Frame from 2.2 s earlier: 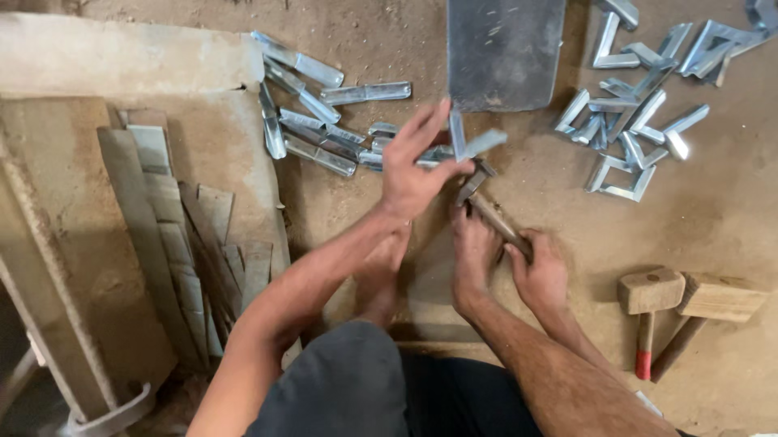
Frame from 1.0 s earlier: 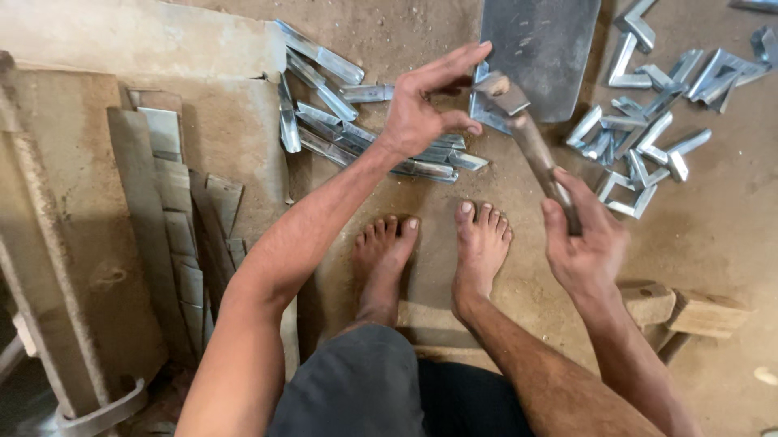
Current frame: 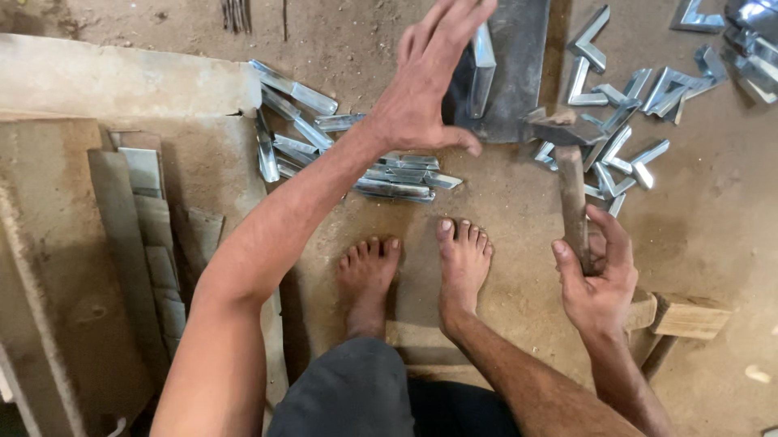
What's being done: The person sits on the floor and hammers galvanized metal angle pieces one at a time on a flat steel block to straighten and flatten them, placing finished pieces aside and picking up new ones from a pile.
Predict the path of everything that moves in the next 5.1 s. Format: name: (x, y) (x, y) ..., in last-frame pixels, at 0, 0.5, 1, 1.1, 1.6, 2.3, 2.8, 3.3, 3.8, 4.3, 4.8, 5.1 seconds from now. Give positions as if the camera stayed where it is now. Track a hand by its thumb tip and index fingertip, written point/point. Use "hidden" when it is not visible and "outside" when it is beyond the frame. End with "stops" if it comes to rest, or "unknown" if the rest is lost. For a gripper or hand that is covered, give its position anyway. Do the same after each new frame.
steel hammer with wooden handle: (570, 182) (573, 182) (573, 174) (567, 166) (536, 125) (507, 157) (575, 176) (564, 153) (530, 132) (581, 147) (478, 192) (533, 187)
galvanized metal corner piece: (483, 67) (478, 157) (474, 92) (475, 94) (472, 97) (468, 97) (472, 97) (474, 105) (472, 109) (415, 107) (443, 124) (423, 142)
left hand: (485, 139)/(485, 17) (479, 196)/(484, 136) (470, 159)/(461, 59) (463, 169)/(457, 39) (456, 163)/(473, 39) (448, 166)/(472, 30) (508, 111)/(497, 35) (468, 168)/(473, 34) (457, 171)/(473, 45) (448, 165)/(436, 89) (446, 149)/(429, 89) (432, 163)/(431, 126)
right hand: (558, 241)/(594, 207) (591, 260)/(614, 211) (581, 245)/(608, 201) (579, 245)/(606, 203) (544, 188)/(564, 157) (527, 211)/(545, 186) (570, 229)/(600, 205) (570, 197)/(589, 184) (552, 203)/(566, 164) (577, 217)/(609, 182) (518, 251)/(521, 219) (548, 250)/(564, 220)

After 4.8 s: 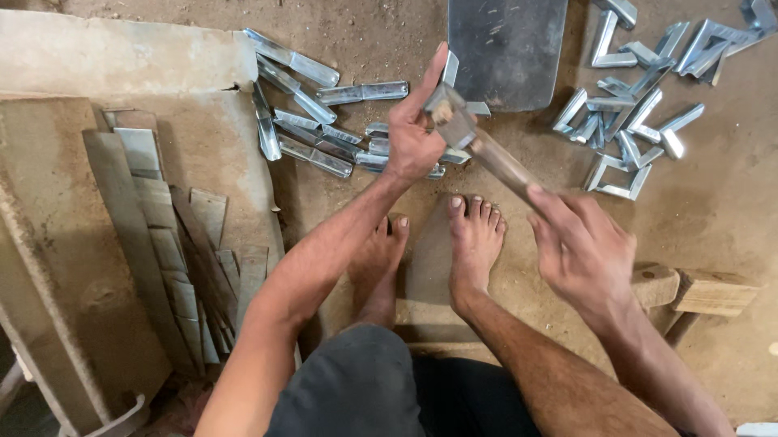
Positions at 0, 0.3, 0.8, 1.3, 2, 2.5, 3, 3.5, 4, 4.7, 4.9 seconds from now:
steel hammer with wooden handle: (492, 155) (551, 148) (489, 151) (515, 221) hidden hidden hidden (490, 225) (531, 211) (504, 157) (499, 147)
galvanized metal corner piece: (453, 85) (434, 106) (450, 91) (559, 77) (592, 71) stops
galvanized metal angle strip: (363, 92) (363, 92) (363, 92) (363, 92) (482, 190) (505, 183) (517, 209) (473, 177) (454, 117) (419, 115) (419, 113)
left hand: (457, 111)/(441, 43) (443, 125)/(442, 85) (471, 115)/(454, 46) (467, 83)/(461, 4) (453, 157)/(449, 147) (490, 158)/(495, 141) (497, 231)/(507, 153) (465, 201)/(446, 140) (452, 130)/(430, 37) (449, 132)/(433, 54) (451, 133)/(437, 54)
right hand: (534, 216)/(538, 182) (565, 214)/(584, 182) (530, 214)/(534, 182) (529, 264)/(544, 248) (466, 206)/(478, 175) (484, 212)/(495, 210) (488, 224)/(487, 214) (499, 242)/(516, 209) (545, 261)/(568, 234) (518, 211)/(532, 190) (521, 207)/(533, 179)

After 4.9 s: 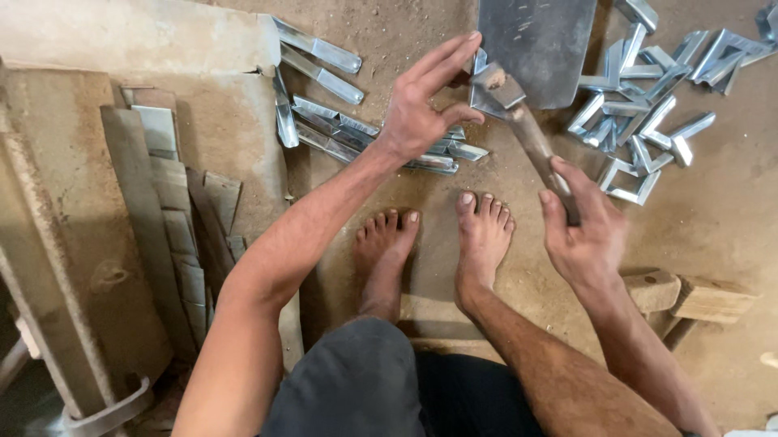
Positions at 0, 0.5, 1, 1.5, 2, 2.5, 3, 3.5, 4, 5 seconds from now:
steel hammer with wooden handle: (529, 136) (513, 144) (591, 141) (603, 132) (610, 113) (628, 137) (623, 182) (656, 145) (621, 145) (606, 86)
galvanized metal angle strip: (479, 89) (481, 79) (467, 93) (540, 88) (554, 82) (553, 99) (551, 2) (546, 101) (526, 127) (529, 56)
left hand: (482, 121)/(478, 39) (479, 120)/(480, 37) (477, 124)/(460, 32) (513, 133)/(543, 120) (534, 133)/(557, 107) (537, 129)/(555, 78) (547, 18)/outside (553, 143)/(563, 68) (526, 169)/(530, 99) (502, 131)/outside
right hand: (546, 196)/(561, 169) (545, 203)/(556, 175) (584, 201)/(613, 171) (597, 201)/(635, 168) (608, 182)/(647, 151) (612, 198)/(652, 168) (597, 234)/(628, 212) (657, 236)/(690, 190) (635, 228)/(665, 178) (602, 151)/(633, 111)

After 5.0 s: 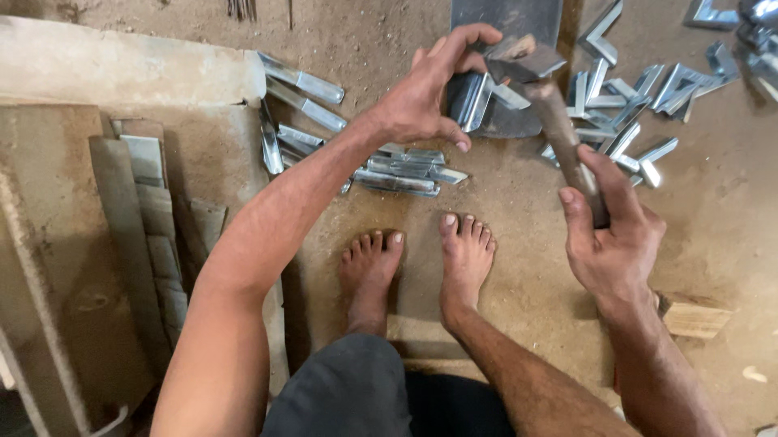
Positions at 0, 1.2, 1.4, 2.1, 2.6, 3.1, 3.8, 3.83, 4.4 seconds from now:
steel hammer with wooden handle: (557, 121) (599, 179) (562, 135) (544, 139) (529, 115) (588, 139) (516, 181) (518, 180) (490, 166)
galvanized metal angle strip: (485, 95) (500, 84) (493, 94) (474, 99) (475, 99) (419, 105) (443, 120) (443, 119) (437, 120)
left hand: (469, 160)/(491, 38) (536, 104)/outside (479, 153)/(487, 29) (471, 158)/(494, 31) (465, 159)/(480, 32) (456, 145)/(438, 90) (448, 150)/(437, 94) (452, 147)/(439, 90) (459, 144)/(437, 79)
right hand: (558, 180)/(582, 144) (592, 234)/(624, 215) (583, 186)/(597, 169) (547, 197)/(571, 169) (552, 182)/(562, 148) (585, 202)/(611, 170) (543, 248)/(558, 220) (542, 247)/(557, 218) (522, 227)/(524, 196)

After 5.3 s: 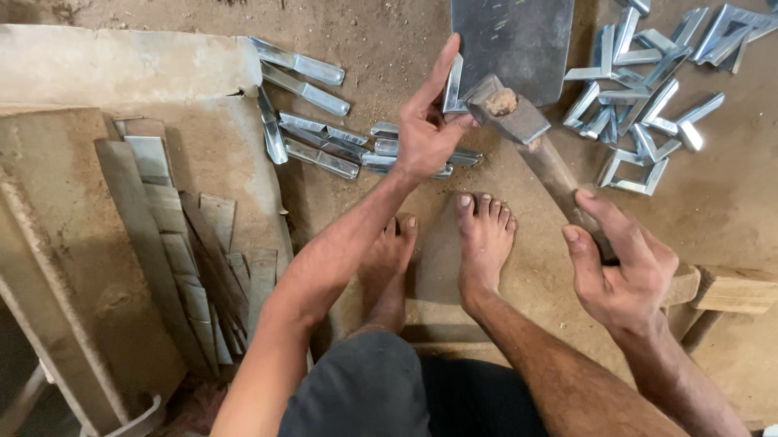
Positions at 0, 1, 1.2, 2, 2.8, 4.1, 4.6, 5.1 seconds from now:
steel hammer with wooden handle: (543, 158) (503, 221) (499, 225) hidden (530, 273) (498, 154) (511, 160) (516, 146)
galvanized metal angle strip: (455, 92) (598, 109) (612, 96) stops
galvanized metal angle strip: (299, 63) (299, 63) (334, 85) (483, 180) (498, 211) (468, 86) (466, 82) (468, 98)
galvanized metal angle strip: (306, 91) (306, 91) (335, 106) (325, 107) stops
left hand: (475, 117)/(455, 38) (433, 88)/outside (309, 87)/(323, 73) (475, 146)/(483, 145) (485, 242)/(511, 177) (451, 128)/(453, 44) stops
right hand: (568, 227)/(586, 199) (527, 269)/(538, 251) (518, 271)/(523, 251) (494, 217)/(503, 193) (501, 235)/(483, 238) (535, 219)/(547, 181) (539, 217)/(552, 181) (543, 214)/(556, 178)

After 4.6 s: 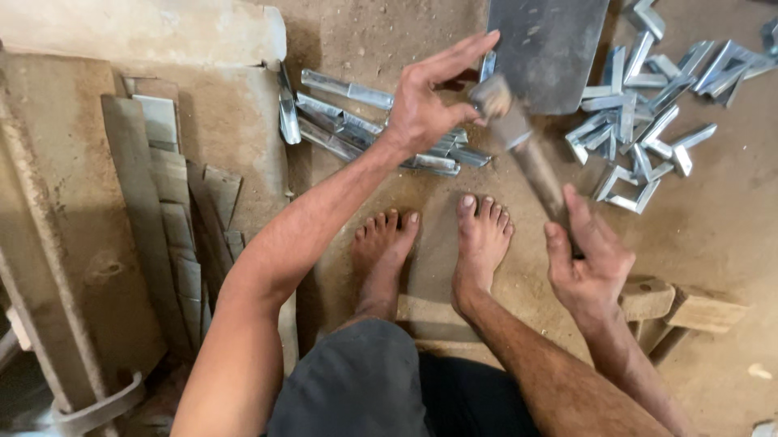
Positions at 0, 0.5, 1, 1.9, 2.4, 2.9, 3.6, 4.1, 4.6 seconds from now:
steel hammer with wooden handle: (530, 158) (537, 144) (626, 165) (619, 151) (640, 137) (627, 116) (596, 75) (606, 123) (650, 157)
galvanized metal angle strip: (487, 80) (486, 96) (528, 30) (517, 125) (531, 56) (528, 57) (531, 55) (522, 57) (547, 41)
left hand: (471, 117)/(493, 37) (475, 121)/(491, 37) (526, 85)/outside (523, 164)/(529, 92) (515, 132)/outside (500, 132)/outside (503, 132)/outside (489, 125)/outside (579, 102)/outside
right hand: (550, 215)/(567, 181) (554, 212)/(572, 178) (585, 222)/(610, 199) (635, 243)/(671, 189) (631, 217)/(674, 174) (627, 206)/(675, 166) (598, 165)/(631, 128) (601, 186)/(631, 166) (631, 217)/(672, 205)

